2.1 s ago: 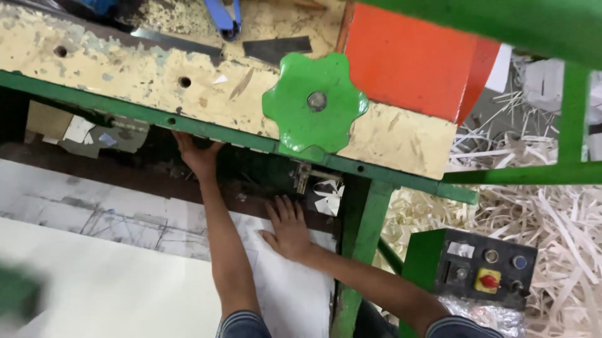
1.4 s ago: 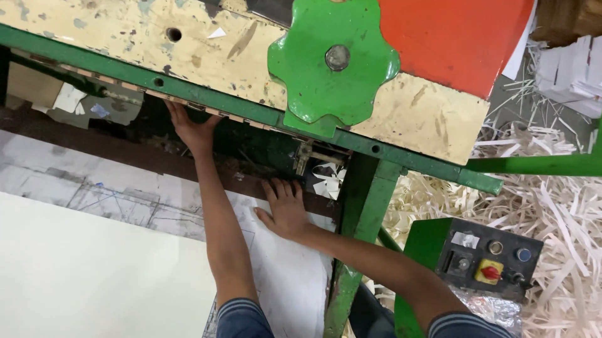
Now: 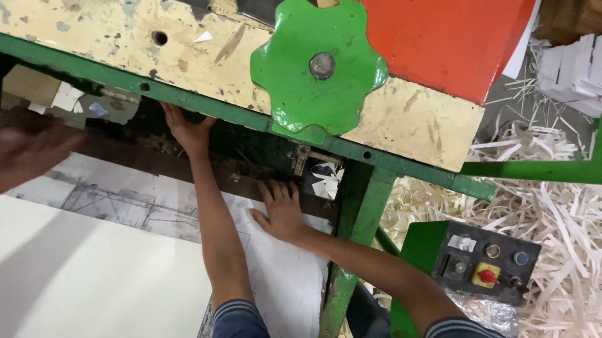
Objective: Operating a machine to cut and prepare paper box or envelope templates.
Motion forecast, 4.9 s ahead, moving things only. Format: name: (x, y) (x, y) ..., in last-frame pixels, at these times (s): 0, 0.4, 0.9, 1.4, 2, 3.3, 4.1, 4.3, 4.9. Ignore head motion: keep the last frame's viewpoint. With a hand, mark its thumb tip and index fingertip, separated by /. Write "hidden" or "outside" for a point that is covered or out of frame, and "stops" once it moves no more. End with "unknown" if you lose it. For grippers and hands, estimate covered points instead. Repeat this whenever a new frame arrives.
small metal spacer block: hidden hidden hidden hidden hidden (289, 195) (289, 194) (288, 194) (270, 206)
left hand: (220, 110)/(166, 93) (217, 110)/(170, 95) (216, 111)/(168, 98) (222, 109)/(168, 99) (223, 112)/(175, 103) (294, 187)/(290, 180) (296, 186)/(291, 179) (295, 186)/(290, 178) (276, 198)/(271, 192)
right hand: (253, 210)/(262, 182) (253, 210)/(263, 182) (253, 211)/(263, 182) (288, 176)/(292, 163) (331, 138)/(327, 134) (327, 139)/(323, 135) (331, 139)/(327, 132) (331, 139)/(326, 131) (315, 169)/(302, 172)

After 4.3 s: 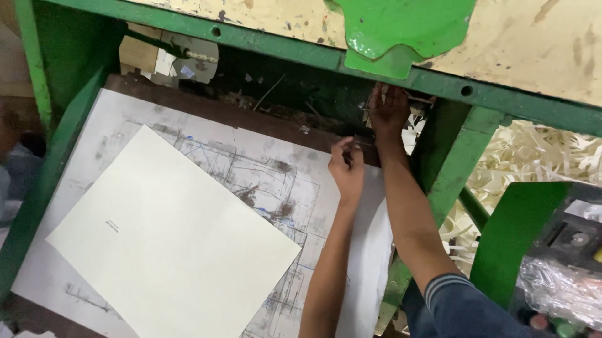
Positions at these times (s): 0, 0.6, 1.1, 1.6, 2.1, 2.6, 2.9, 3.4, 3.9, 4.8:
small metal spacer block: (347, 155) (329, 167) (311, 330) outside outside outside stops
left hand: (355, 146)/(350, 138) (334, 159)/(330, 153) (318, 321)/(309, 313) outside (316, 336)/(306, 336) outside stops
right hand: (404, 90)/(397, 81) (378, 128)/(362, 131) outside/(452, 330) outside outside outside outside stops

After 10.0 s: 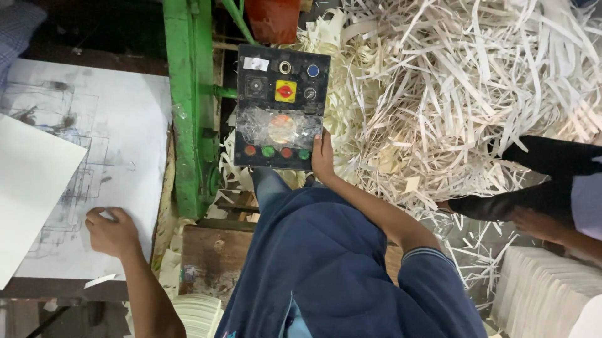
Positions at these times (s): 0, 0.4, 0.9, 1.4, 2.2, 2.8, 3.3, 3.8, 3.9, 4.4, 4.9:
right hand: (319, 135)/(320, 126) (318, 136)/(318, 126) (319, 136)/(320, 126) (318, 126)/(316, 119) (320, 107)/(318, 107) (324, 91)/(322, 96) (325, 93)/(324, 97) (325, 92)/(325, 97) (326, 93)/(324, 98) (325, 91)/(327, 95) (326, 90)/(329, 94)

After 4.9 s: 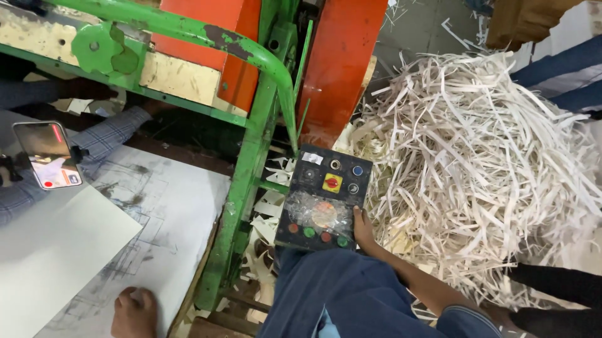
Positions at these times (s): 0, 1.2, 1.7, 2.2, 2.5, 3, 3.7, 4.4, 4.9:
small metal spacer block: (136, 297) (136, 296) (135, 295) (137, 294) (137, 295) (137, 295) (144, 286) stops
right hand: (357, 206)/(359, 208) (357, 205)/(361, 206) (357, 205)/(363, 204) (357, 205)/(363, 206) (358, 205)/(363, 205) (360, 204)/(361, 203) (364, 204)/(363, 204) (360, 224)/(362, 222) (361, 226)/(360, 225)

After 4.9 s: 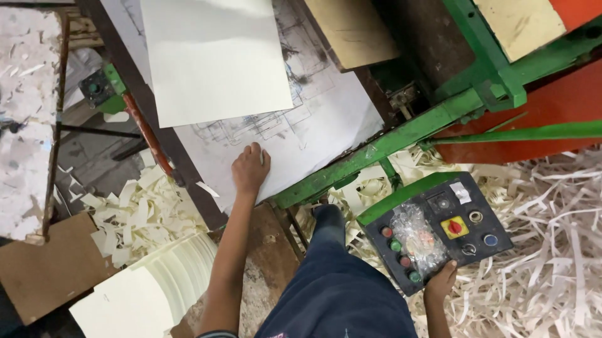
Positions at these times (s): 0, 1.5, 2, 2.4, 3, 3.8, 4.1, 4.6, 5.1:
small metal spacer block: (262, 157) (262, 155) (262, 152) (260, 147) (261, 143) hidden hidden hidden hidden
wooden cutting die board with rubber pads: (350, 28) (350, 28) (350, 28) (350, 28) (350, 28) (350, 28) (350, 28) outside outside
left hand: (264, 150)/(257, 153) (263, 149)/(256, 152) (264, 146)/(256, 147) (262, 142)/(255, 146) (263, 135)/(256, 143) (319, 51)/(311, 31) outside outside outside
right hand: (455, 262)/(449, 257) (459, 260)/(453, 253) (461, 255)/(460, 252) (462, 256)/(458, 251) (455, 258)/(451, 254) (332, 74)/(350, 59) (336, 69)/(358, 59) stops

